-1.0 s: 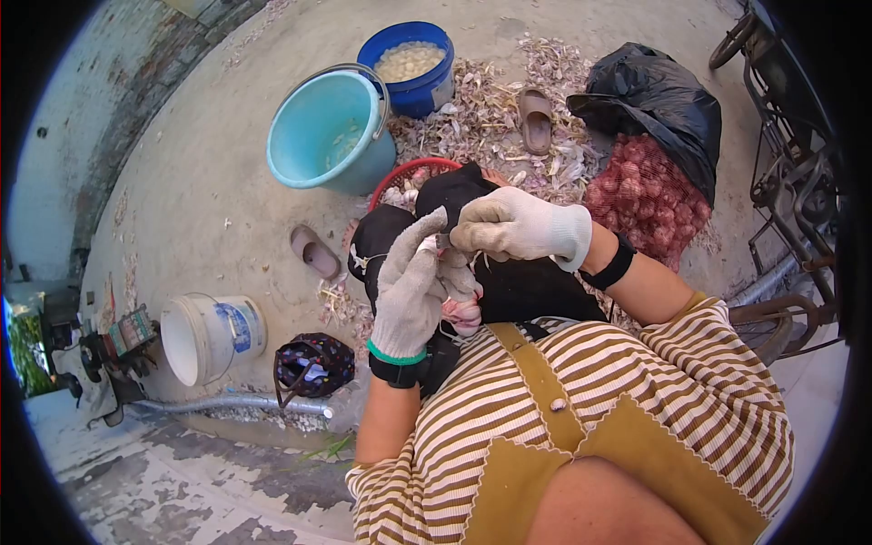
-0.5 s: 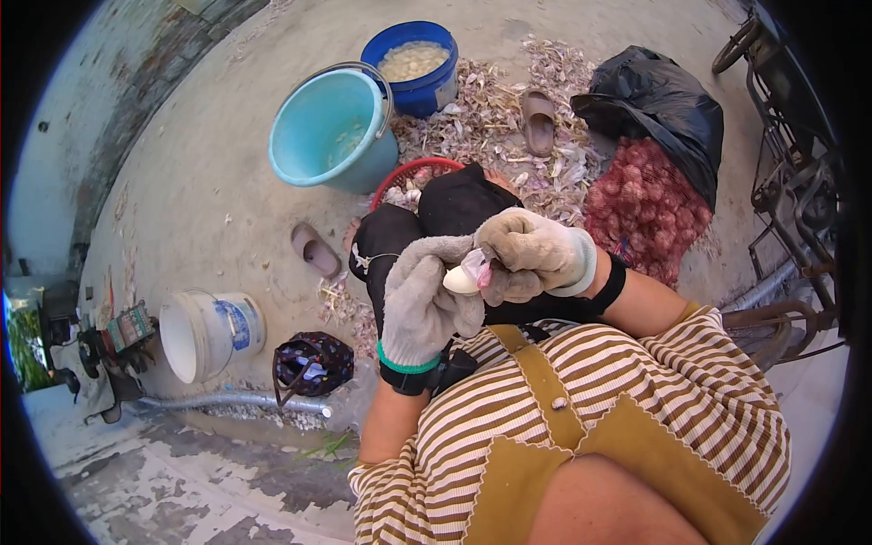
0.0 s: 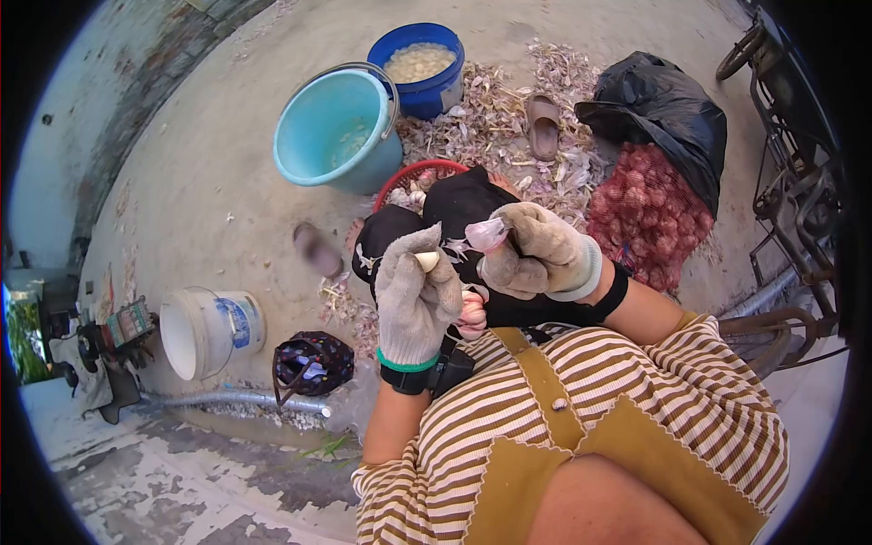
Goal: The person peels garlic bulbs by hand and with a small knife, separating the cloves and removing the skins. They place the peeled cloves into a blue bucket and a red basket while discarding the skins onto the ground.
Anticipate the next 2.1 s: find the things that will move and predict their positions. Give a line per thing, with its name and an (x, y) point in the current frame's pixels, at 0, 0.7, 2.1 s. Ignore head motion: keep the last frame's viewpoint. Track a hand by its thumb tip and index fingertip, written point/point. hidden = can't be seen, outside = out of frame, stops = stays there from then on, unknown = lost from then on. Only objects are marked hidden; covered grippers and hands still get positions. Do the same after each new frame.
pink garlic bulb with stem: (470, 313) (470, 313) (467, 256)
piece of garlic skin: (486, 234) (524, 201) hidden
left hand: (402, 259)/(433, 234) (425, 289)/(417, 257) (472, 268)/(435, 224)
right hand: (525, 218)/(500, 265) (536, 210)/(528, 234) (486, 226)/(469, 226)

